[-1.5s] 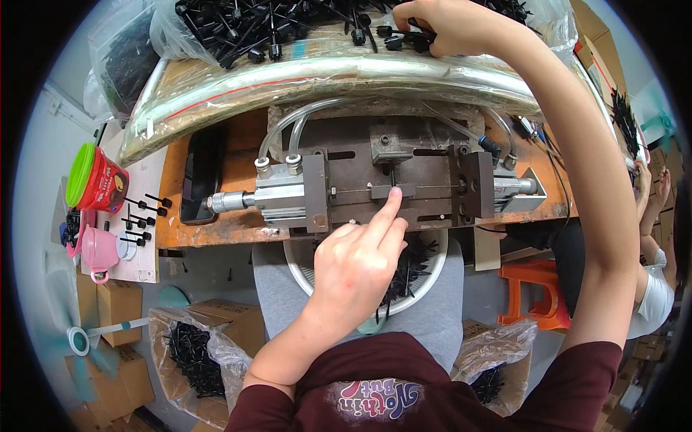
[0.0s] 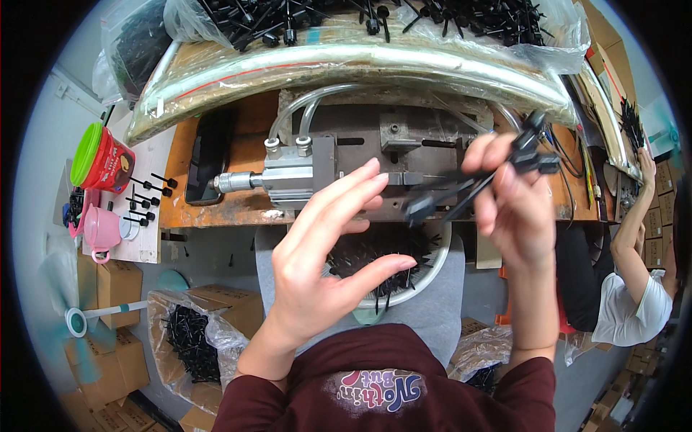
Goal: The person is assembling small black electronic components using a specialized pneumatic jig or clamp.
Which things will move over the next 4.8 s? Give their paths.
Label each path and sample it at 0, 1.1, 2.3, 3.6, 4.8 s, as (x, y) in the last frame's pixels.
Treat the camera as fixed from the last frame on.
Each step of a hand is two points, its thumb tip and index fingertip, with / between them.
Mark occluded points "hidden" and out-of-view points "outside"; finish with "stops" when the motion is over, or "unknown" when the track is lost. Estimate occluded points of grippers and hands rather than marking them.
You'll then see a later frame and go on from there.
bunch of black plastic stems: (510, 167) (517, 251) (478, 271) (468, 285) (508, 279)
left hand: (404, 259)/(384, 181) (403, 236)/(404, 217) (402, 237)/(402, 213) (425, 273)/(434, 229) (403, 236)/(403, 214)
right hand: (505, 172)/(482, 155) (479, 230)/(495, 217) (454, 236)/(458, 222) (448, 225)/(457, 196) (470, 222)/(477, 201)

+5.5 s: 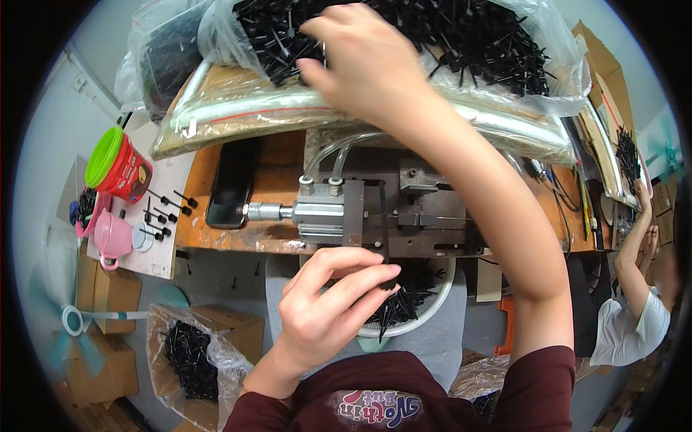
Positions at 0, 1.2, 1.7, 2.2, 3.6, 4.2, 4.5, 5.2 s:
bunch of black plastic stems: hidden (437, 64) (492, 62) (536, 70) hidden hidden hidden hidden
bunch of black plastic stems: hidden hidden hidden hidden hidden (467, 72) (481, 78) (530, 73)
black plastic stem with cap: (385, 238) (415, 230) (415, 213) (417, 209) hidden hidden hidden hidden
left hand: (379, 289)/(390, 270) (407, 287)/(412, 268) (412, 268)/(416, 252) (414, 271)/(415, 254) (440, 18)/(438, 24) (416, 268)/(415, 238) (411, 274)/(411, 258) (421, 274)/(417, 255)
right hand: (309, 64)/(315, 36) (441, 78)/(416, 59) (482, 68)/(466, 52) (553, 74)/(535, 60) (412, 269)/(414, 246) (473, 92)/(474, 65) (483, 96)/(481, 80) (536, 47)/(522, 53)

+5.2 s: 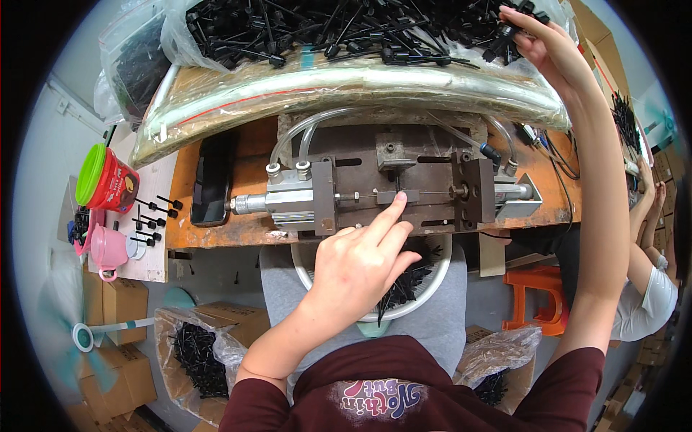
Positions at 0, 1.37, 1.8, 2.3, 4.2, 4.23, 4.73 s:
bunch of black plastic stems: (510, 32) (474, 250) (477, 251) (481, 249) (451, 244) (448, 251) hidden
black plastic stem with cap: (398, 188) (398, 215) hidden hidden hidden hidden hidden
left hand: (408, 255)/(401, 235) (421, 286)/(436, 260) (400, 269)/(405, 246) (405, 259)/(408, 235) (399, 254)/(399, 237) (399, 254)/(399, 237) (372, 342)/(373, 328)
right hand: (514, 5)/(500, 13) (465, 238)/(456, 244) (469, 242)/(460, 236) (468, 248)/(466, 241) (436, 276)/(450, 253) (435, 273)/(448, 250) (392, 255)/(400, 246)

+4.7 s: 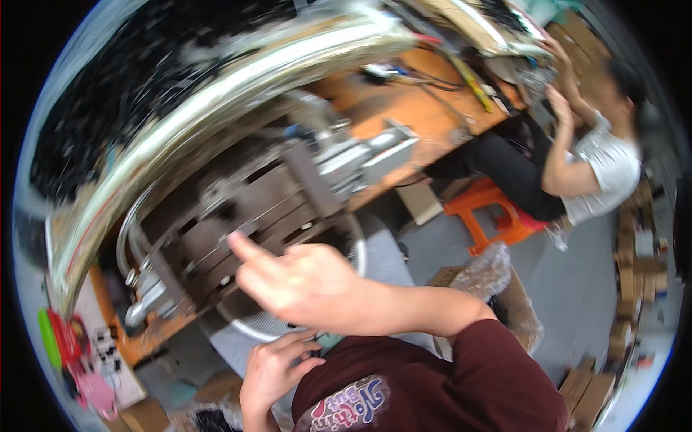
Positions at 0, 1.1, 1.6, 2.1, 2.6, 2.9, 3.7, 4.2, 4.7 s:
left hand: (321, 362)/(314, 349) (242, 316)/(230, 304) (222, 303)/(199, 291) (234, 315)/(218, 312) (230, 306)/(213, 307) (231, 306)/(214, 308) (242, 315)/(206, 305) stops
right hand: (271, 289)/(271, 278) (306, 319)/(302, 313) (325, 296)/(319, 284) (321, 307)/(308, 286) (316, 304)/(304, 282) (315, 305)/(303, 283) (326, 310)/(304, 280) (306, 306)/(285, 276) (195, 146)/(186, 132)

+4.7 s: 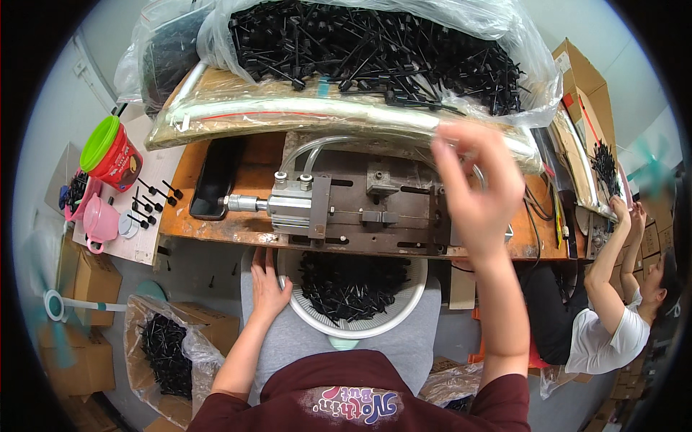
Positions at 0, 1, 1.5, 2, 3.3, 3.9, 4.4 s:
black plastic stem with cap: hidden hidden hidden (461, 95) (422, 286) (425, 281) (380, 217)
left hand: (285, 279)/(267, 248) (276, 274)/(260, 243) (276, 276)/(262, 246) (279, 286)/(267, 259) (378, 266)/(380, 250) (403, 300)/(419, 269) (374, 269)/(379, 252)
right hand: (434, 149)/(440, 139) (424, 89)/(425, 66) (426, 128)/(422, 119) (469, 99)/(466, 89) (454, 267)/(460, 232) (454, 250)/(457, 218) (449, 102)/(448, 67)

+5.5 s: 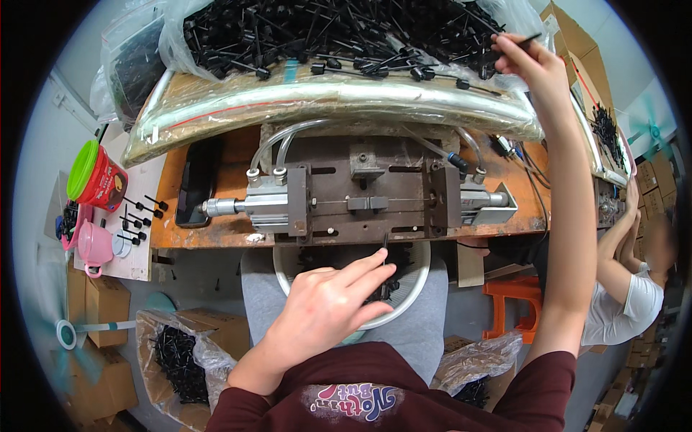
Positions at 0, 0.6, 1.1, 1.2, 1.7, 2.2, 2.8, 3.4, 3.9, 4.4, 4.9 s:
bunch of black plastic stems: (517, 44) (424, 258) (428, 253) (423, 257) (430, 253) (419, 240) (426, 240) hidden hidden hidden hidden
bunch of black plastic stems: hidden hidden hidden hidden hidden hidden hidden hidden (430, 50) (439, 37) (402, 284)
black plastic stem with cap: hidden (388, 296) (364, 202) (364, 199) (365, 213) hidden hidden hidden hidden hidden hidden
black plastic stem with cap: hidden hidden hidden hidden hidden hidden hidden (364, 194) (366, 196) (374, 266) hidden
left hand: (381, 306)/(384, 267) (384, 330)/(396, 290) (369, 256)/(371, 237) (369, 253)/(370, 234) (388, 282)/(391, 254) (372, 264)/(372, 244) (400, 285)/(407, 251) (371, 256)/(367, 239) (371, 253)/(367, 238) (376, 301)/(371, 281) (375, 298)/(379, 264)
right hand: (498, 44)/(493, 41) (425, 265)/(414, 248) (431, 257)/(423, 232) (427, 260)/(420, 234) (422, 249)/(427, 236) (442, 243)/(432, 221) (442, 223)/(430, 221) (400, 64)/(392, 31) (434, 73)/(433, 56) (444, 48)/(448, 35) (404, 245)/(393, 217)

